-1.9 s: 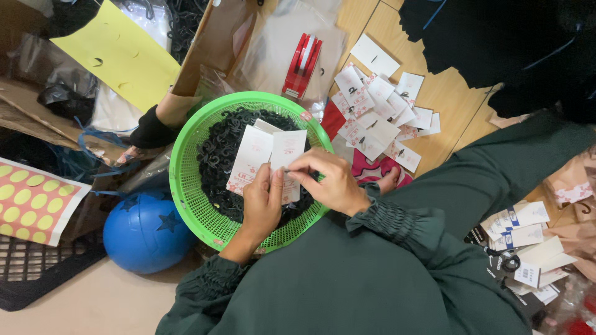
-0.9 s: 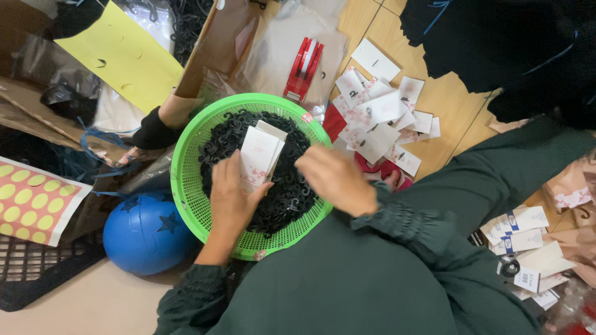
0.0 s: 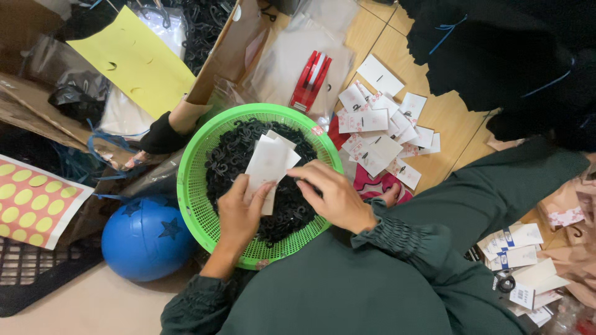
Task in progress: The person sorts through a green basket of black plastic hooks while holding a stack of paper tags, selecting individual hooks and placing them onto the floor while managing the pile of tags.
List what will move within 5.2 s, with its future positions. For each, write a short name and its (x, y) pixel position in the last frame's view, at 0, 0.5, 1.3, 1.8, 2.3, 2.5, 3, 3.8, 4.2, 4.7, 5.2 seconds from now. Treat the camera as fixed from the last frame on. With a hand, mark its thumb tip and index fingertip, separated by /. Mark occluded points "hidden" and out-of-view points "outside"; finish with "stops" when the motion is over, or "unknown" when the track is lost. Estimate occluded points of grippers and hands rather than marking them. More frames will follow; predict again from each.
green plastic basket of black hooks: (260, 185) (260, 185) (260, 185) (260, 185) (260, 185) (260, 185) (260, 185) (260, 185) (260, 185) (265, 171) (334, 178)
stack of white floral paper tags: (277, 158) (277, 158) (281, 168) (279, 172) (271, 176) (271, 176) (271, 176) (271, 167) (269, 168) (275, 161) (275, 161)
white floral paper tag: (268, 168) (294, 178) (385, 150) (385, 150) (385, 150) (385, 150) (385, 150) (385, 150) (385, 150) hidden hidden
white floral paper tag: hidden hidden (269, 168) (264, 173) (288, 189) (295, 190) (309, 192) (395, 137) (395, 137) hidden hidden
white floral paper tag: hidden hidden hidden hidden hidden hidden (272, 183) (268, 173) (266, 175) (272, 165) (272, 165)
left hand: (271, 188)/(258, 190) (290, 195)/(292, 186) (277, 192)/(247, 163) (272, 200)/(245, 171) (286, 196)/(282, 195) (294, 199)/(295, 207) (304, 206)/(311, 197) (276, 199)/(251, 169) (277, 204)/(254, 170) (220, 165)/(211, 160) (286, 152)/(281, 146)
right hand: (299, 182)/(286, 174) (299, 184)/(296, 184) (302, 217)/(300, 203) (298, 212)/(301, 212) (316, 194)/(308, 190) (320, 190)/(314, 184) (316, 198)/(316, 196) (317, 192)/(316, 195) (307, 199)/(303, 173) (379, 156)/(368, 140) (441, 160)/(434, 153)

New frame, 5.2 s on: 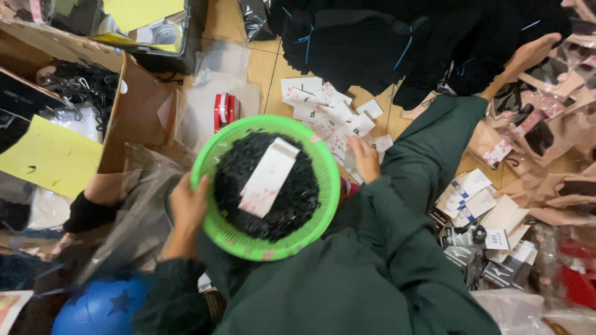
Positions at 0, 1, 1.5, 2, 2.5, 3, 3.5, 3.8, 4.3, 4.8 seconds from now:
green plastic basket of black hooks: (265, 187) (296, 162) stops
stack of white floral paper tags: (269, 177) (301, 150) stops
white floral paper tag: (267, 181) (300, 154) (302, 156) (311, 174) (313, 175) (318, 178) (381, 137) (383, 144) stops
left hand: (205, 178)/(200, 175) (303, 179)/(287, 158) (300, 178)/(284, 154) (307, 176)/(302, 177) (300, 176)/(303, 177) (310, 171)/(317, 165) (286, 229)/(282, 228) (241, 282)/(241, 278) unknown
right hand: (353, 138)/(348, 135) (317, 196)/(315, 187) (317, 188)/(315, 185) (314, 174)/(310, 168) (307, 179)/(311, 175) (310, 173)/(311, 171) (379, 158)/(380, 160) (395, 274)/(389, 269) (401, 273)/(399, 275) (403, 299)/(400, 298)

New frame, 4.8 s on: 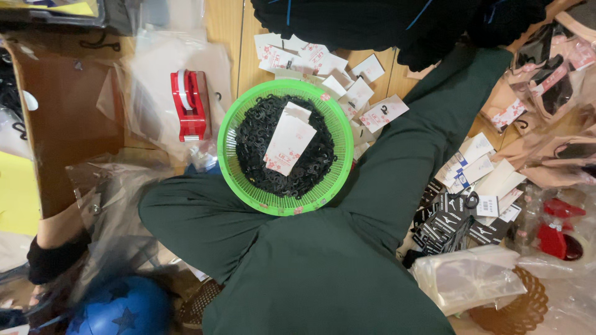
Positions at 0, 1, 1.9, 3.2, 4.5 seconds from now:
white floral paper tag: hidden hidden (306, 158) (309, 190) (379, 122)
left hand: (236, 323)/(236, 330) (233, 270)/(229, 284) (302, 182)/(286, 158) (304, 198)/(306, 192) (300, 176)/(279, 157)
right hand: (402, 287)/(399, 285) (415, 235)/(418, 237) (321, 176)/(316, 172) (311, 195)/(312, 198) (323, 171)/(317, 168)

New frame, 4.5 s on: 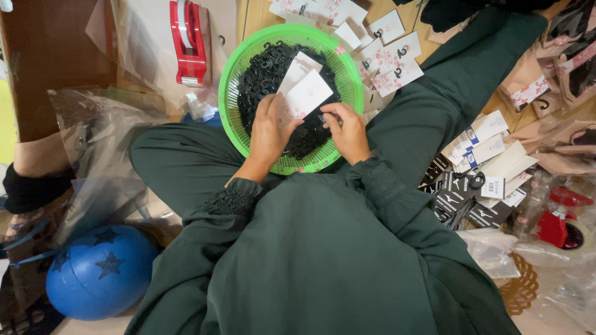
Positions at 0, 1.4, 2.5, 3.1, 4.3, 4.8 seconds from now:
white floral paper tag: (304, 98) (309, 139) (306, 145) (303, 144) (388, 70) (403, 67)
left hand: (302, 121)/(281, 96) (294, 125)/(299, 121) (301, 141)/(300, 120) (298, 133)/(301, 139) (293, 139)/(288, 117) (288, 136)/(287, 127)
right hand: (326, 117)/(321, 113) (307, 127)/(305, 117) (311, 135)/(310, 124) (308, 139)/(310, 131) (368, 96)/(370, 96) (322, 126)/(320, 125)

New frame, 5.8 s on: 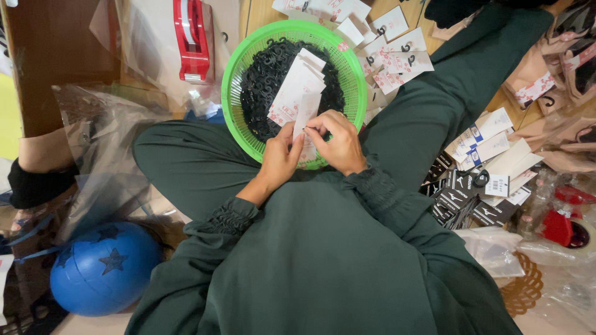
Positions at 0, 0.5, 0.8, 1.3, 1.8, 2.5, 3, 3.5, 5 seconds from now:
stack of white floral paper tags: (297, 86) (299, 82) (304, 78) (291, 84) (291, 84) (292, 107) (297, 96) (293, 103) (293, 103)
white floral paper tag: (306, 125) (370, 80) (427, 72) stops
white floral paper tag: hidden (298, 88) (302, 88) (298, 87) (304, 124) (339, 115) (413, 93) stops
white floral paper tag: hidden hidden hidden hidden hidden hidden (297, 100) (296, 109) (303, 131)
left hand: (303, 136)/(307, 126) (300, 114)/(297, 103) (301, 122)/(284, 91) (296, 110)/(281, 81) (297, 118)/(302, 118) (301, 118)/(301, 101) (297, 127)/(289, 104) (299, 131)/(285, 100) (295, 122)/(297, 131)
right hand: (307, 127)/(308, 126) (358, 91)/(363, 88) (330, 122)/(328, 116) (326, 105)/(323, 100) (305, 125)/(305, 118) (340, 109)/(345, 104) (320, 134)/(319, 127) (324, 118)/(321, 109) (302, 131)/(301, 129)

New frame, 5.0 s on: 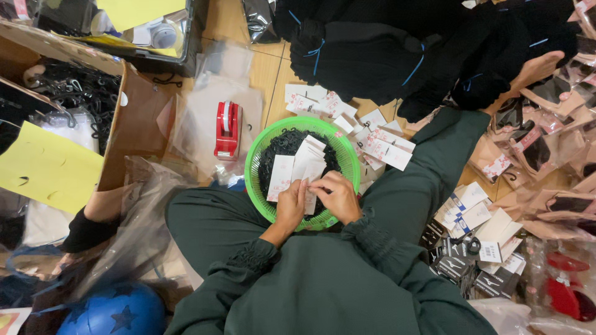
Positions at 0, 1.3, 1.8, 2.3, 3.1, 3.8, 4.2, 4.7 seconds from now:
white floral paper tag: (312, 186) (385, 138) stops
white floral paper tag: (280, 178) (295, 174) (313, 188) (318, 189) (400, 146) stops
white floral paper tag: hidden hidden hidden hidden (306, 166) (317, 186) (315, 186) (321, 186)
left hand: (305, 183)/(306, 191) (301, 186)/(285, 171) (307, 187)/(307, 187) (315, 185)/(321, 182) (306, 189)/(299, 168) (317, 186)/(315, 181) (313, 189)/(309, 186) (322, 183)/(328, 181)
right hand: (311, 189)/(310, 187) (330, 180)/(327, 173) (312, 188)/(310, 186) (317, 186)/(317, 183) (323, 200)/(320, 191) (322, 182)/(318, 178) (319, 188)/(316, 187) (321, 185)/(318, 187)

